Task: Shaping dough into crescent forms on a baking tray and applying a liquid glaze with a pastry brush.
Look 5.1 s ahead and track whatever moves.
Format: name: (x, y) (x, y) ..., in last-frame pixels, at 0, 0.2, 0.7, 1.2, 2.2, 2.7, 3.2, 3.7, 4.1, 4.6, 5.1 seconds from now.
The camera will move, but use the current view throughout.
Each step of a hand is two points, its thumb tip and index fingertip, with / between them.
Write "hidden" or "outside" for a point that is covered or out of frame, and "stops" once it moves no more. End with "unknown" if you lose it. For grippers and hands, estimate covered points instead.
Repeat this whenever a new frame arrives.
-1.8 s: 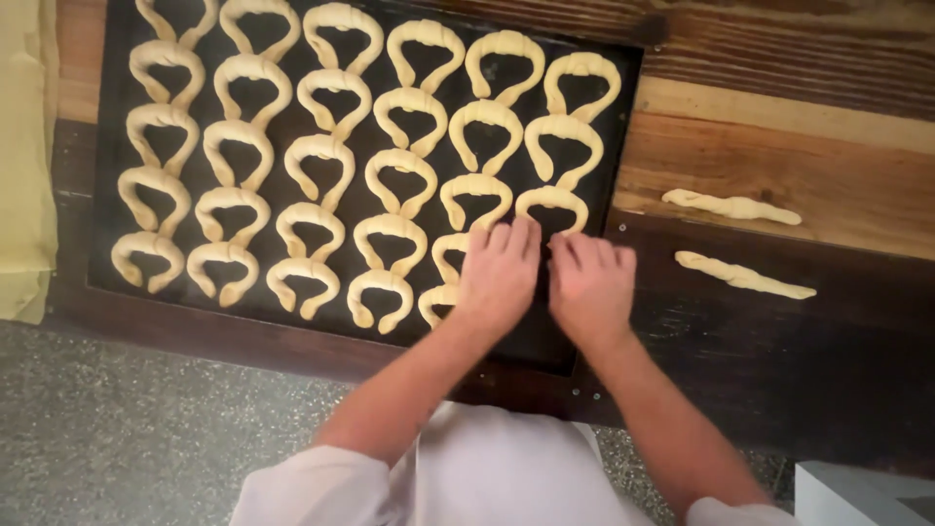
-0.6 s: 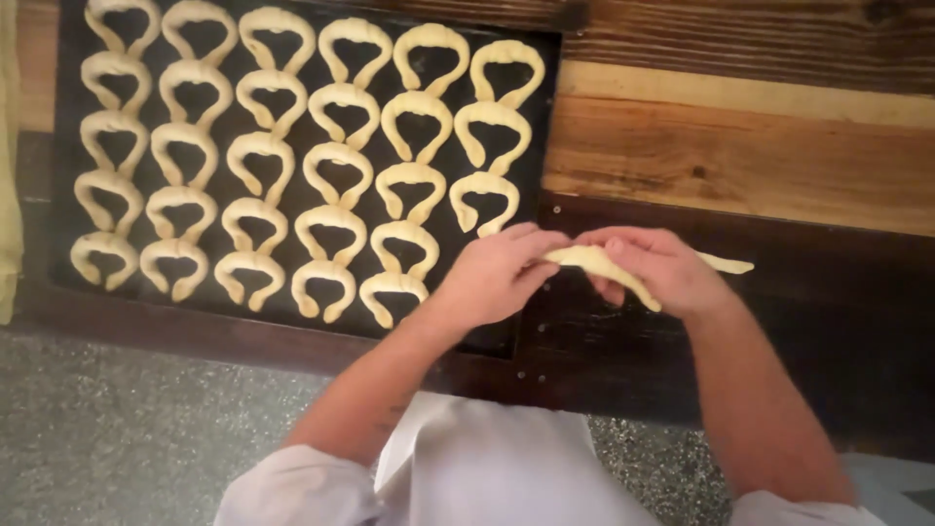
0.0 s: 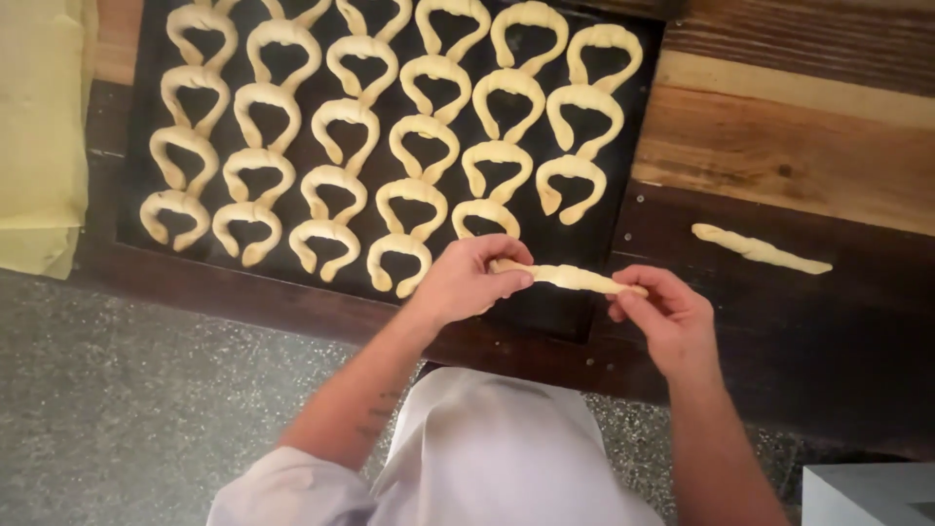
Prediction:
rolled dough piece: (570, 278) (564, 281) (565, 230) (559, 231) (557, 232) (556, 232) (556, 232) (556, 232) (556, 232) (561, 232) (575, 235)
rolled dough piece: (760, 250) (760, 250) (760, 250) (760, 250) (746, 251) (620, 330) (544, 342) (554, 281) (550, 282) (566, 285) (547, 279)
left hand: (526, 280)/(531, 261) (512, 273)/(515, 256) (528, 246)/(531, 240) (539, 269)/(543, 258) (607, 260)/(617, 225) (592, 331)/(596, 309) (475, 342)/(479, 324) (520, 302)/(525, 294) (532, 325)/(526, 317) (552, 275)/(548, 280) (562, 216)/(562, 215)
right hand: (621, 298)/(621, 278) (623, 298)/(630, 285) (584, 266)/(592, 264) (557, 288)/(555, 273) (740, 272)/(763, 240) (657, 359)/(648, 328) (629, 358)/(626, 345) (582, 321)/(584, 318) (541, 341)/(552, 327) (547, 346)/(556, 327) (548, 346)/(549, 324)

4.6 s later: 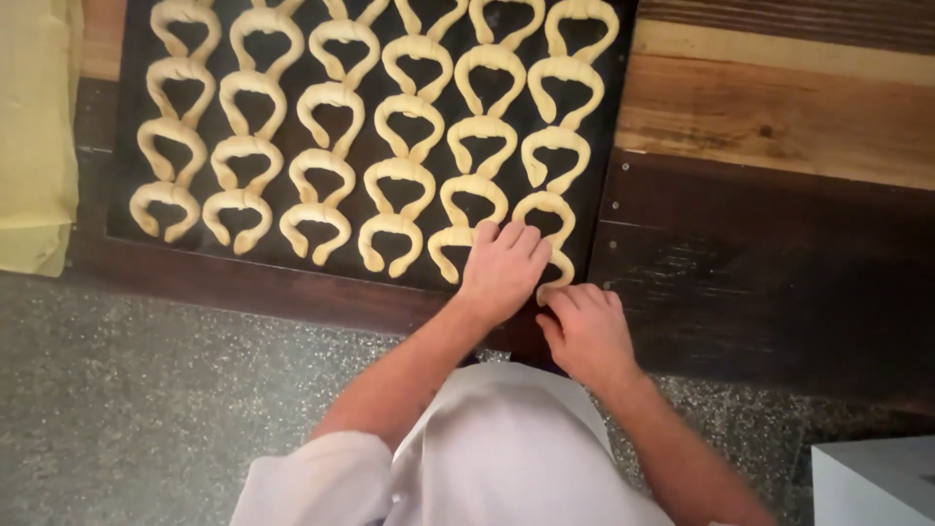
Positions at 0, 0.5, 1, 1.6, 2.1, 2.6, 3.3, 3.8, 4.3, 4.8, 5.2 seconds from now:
rolled dough piece: (555, 259) (537, 253) (551, 261) (535, 257) stops
green plastic cup: hidden hidden hidden hidden outside outside (306, 142) (136, 85) (113, 33) (98, 61) (134, 71)
red-handled pastry brush: hidden hidden hidden hidden outside outside (322, 118) (176, 32) outside outside outside
left hand: (538, 245)/(535, 251) (545, 187)/(545, 185) (536, 255)/(529, 247) (511, 309)/(520, 294) (442, 16)/outside outside (325, 181)/(305, 187) (177, 130)/(159, 139) (161, 89)/(141, 102) (150, 117)/(128, 132) (176, 130)/(152, 145)
right hand: (539, 319)/(546, 300) (539, 319)/(540, 297) (538, 322)/(539, 297) (549, 321)/(547, 300) (578, 235)/(577, 223) (581, 237)/(588, 226) (347, 117)/(347, 115) (258, 15)/(242, 19) outside outside outside

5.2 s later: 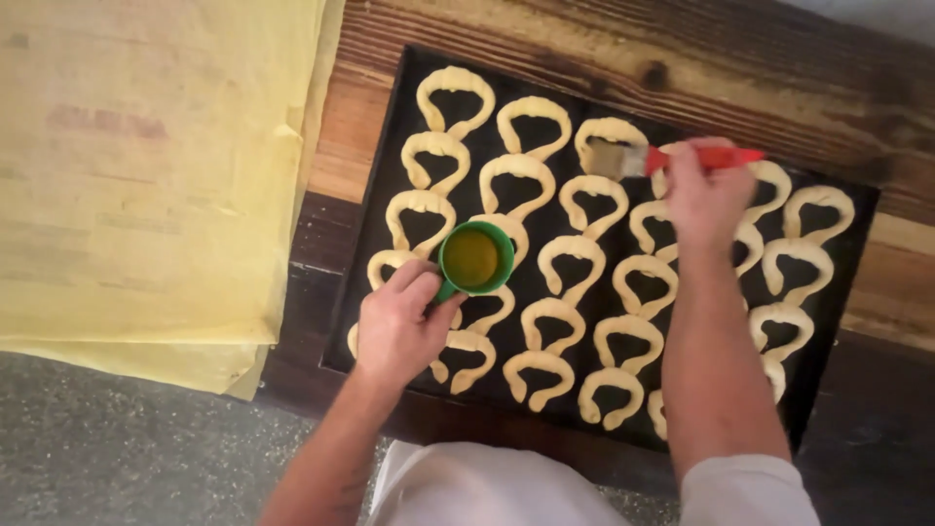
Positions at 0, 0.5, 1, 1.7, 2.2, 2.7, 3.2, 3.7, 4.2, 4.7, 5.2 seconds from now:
green plastic cup: (475, 259) (527, 270) (580, 282) (622, 297) (651, 297) (668, 308) (624, 296) (491, 270) (431, 255) (442, 259) (455, 274)
red-handled pastry brush: (672, 159) (744, 185) (788, 221) (841, 224) (898, 261) (923, 279) (840, 344) (641, 280) (632, 183) (625, 178) (587, 182)
left hand: (460, 292)/(434, 305) (504, 300)/(474, 309) (545, 308)/(522, 320) (579, 321)/(554, 332) (603, 326)/(575, 331) (616, 331)/(591, 338) (578, 317)/(565, 327) (478, 296)/(457, 309) (431, 285)/(406, 300) (434, 288)/(411, 301) (441, 302)/(420, 317)
right hand: (699, 148)/(693, 153) (755, 169)/(746, 173) (776, 209)/(768, 218) (837, 220)/(836, 215) (873, 248)/(878, 254) (909, 281)/(923, 285) (792, 317)/(798, 316) (660, 253)/(665, 256) (636, 167)/(644, 168) (636, 168)/(638, 170) (603, 173)/(602, 178)

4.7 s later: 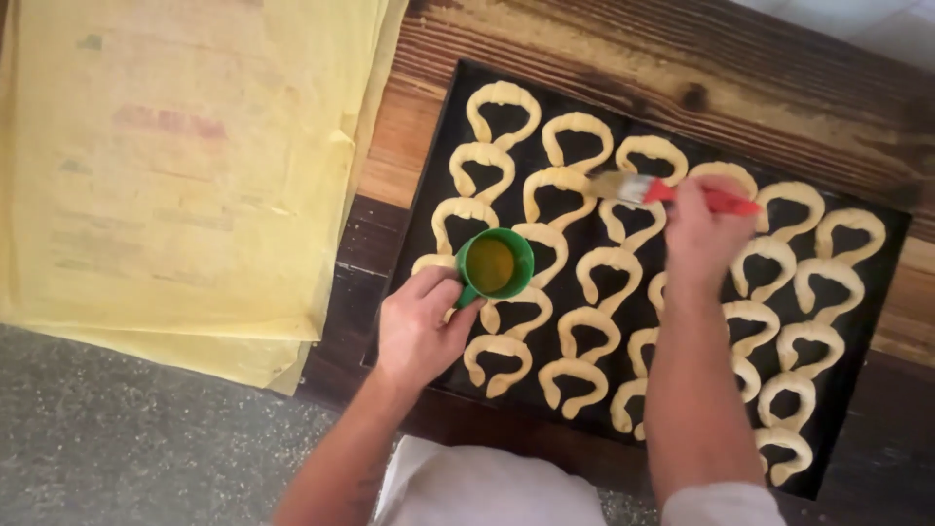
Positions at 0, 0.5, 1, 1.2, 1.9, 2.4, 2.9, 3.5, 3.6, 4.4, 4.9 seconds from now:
green plastic cup: (495, 264) (502, 278) (535, 281) (546, 287) (589, 302) (634, 309) (674, 332) (707, 351) (712, 350) (506, 307) (447, 297)
red-handled pastry brush: (672, 193) (633, 194) (728, 231) (711, 251) (804, 276) (867, 283) (880, 341) (918, 362) outside (653, 317) (574, 272)
left hand: (480, 292)/(457, 305) (485, 307)/(464, 320) (517, 317)/(495, 328) (527, 318)/(506, 330) (571, 327)/(548, 335) (612, 340)/(587, 349) (656, 356)/(629, 363) (687, 377)/(657, 384) (692, 376)/(662, 378) (488, 335)/(465, 345) (429, 331)/(408, 341)
right hand: (678, 183)/(680, 185) (647, 187)/(646, 191) (736, 226)/(738, 231) (716, 244)/(716, 249) (814, 269)/(822, 272) (863, 281)/(862, 281) (895, 327)/(898, 338) (934, 355)/(932, 362) outside (682, 304)/(679, 311) (593, 263)/(593, 267)

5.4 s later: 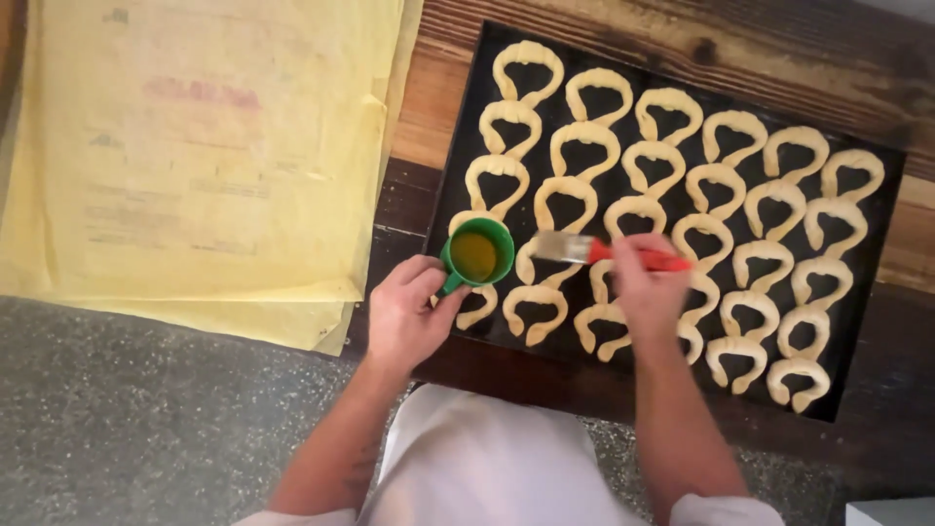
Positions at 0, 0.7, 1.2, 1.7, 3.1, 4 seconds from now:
green plastic cup: (479, 251) (470, 266) (474, 274) (547, 286) (559, 266) (559, 299)
red-handled pastry brush: (606, 253) (587, 319) (624, 327) (613, 315) (687, 275) (659, 362)
left hand: (463, 286)/(445, 297) (453, 301)/(432, 309) (459, 308)/(437, 315) (526, 311)/(513, 321) (540, 297)/(519, 304) (532, 326)/(510, 331)
right hand: (624, 247)/(624, 248) (605, 315)/(604, 316) (637, 329)/(633, 334) (603, 306)/(610, 301) (695, 269)/(692, 273) (655, 355)/(656, 358)

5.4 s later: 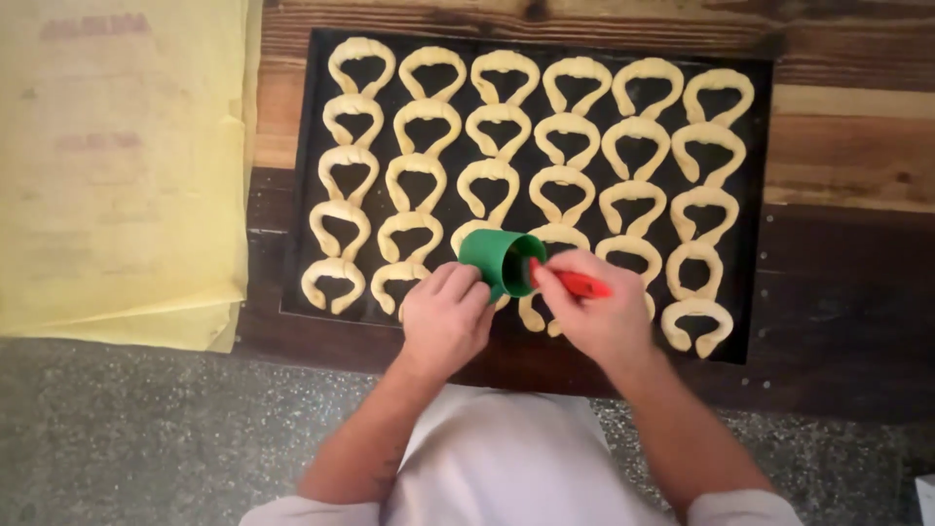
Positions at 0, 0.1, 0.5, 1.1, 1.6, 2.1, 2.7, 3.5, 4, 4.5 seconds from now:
green plastic cup: (503, 263) (502, 258) (473, 238) (464, 228) (469, 228) (475, 233) (501, 227) (543, 225) (561, 217) (551, 229)
red-handled pastry brush: (558, 278) (573, 263) (597, 252) (620, 213) (630, 224) (625, 116) (702, 130) (603, 241) (704, 234) (699, 200)
left hand: (487, 293)/(477, 300) (487, 288)/(475, 296) (462, 271)/(446, 279) (450, 258)/(430, 266) (456, 256)/(439, 266) (464, 262)/(450, 272) (489, 256)/(465, 266) (526, 254)/(514, 261) (544, 245)/(526, 253) (536, 256)/(515, 265)
right hand: (546, 274)/(549, 274) (572, 259)/(574, 261) (618, 247)/(617, 249) (633, 210)/(633, 213) (643, 210)/(642, 216) (636, 104)/(634, 112) (720, 124)/(719, 124) (592, 237)/(594, 234) (715, 225)/(712, 232) (716, 196)/(714, 202)

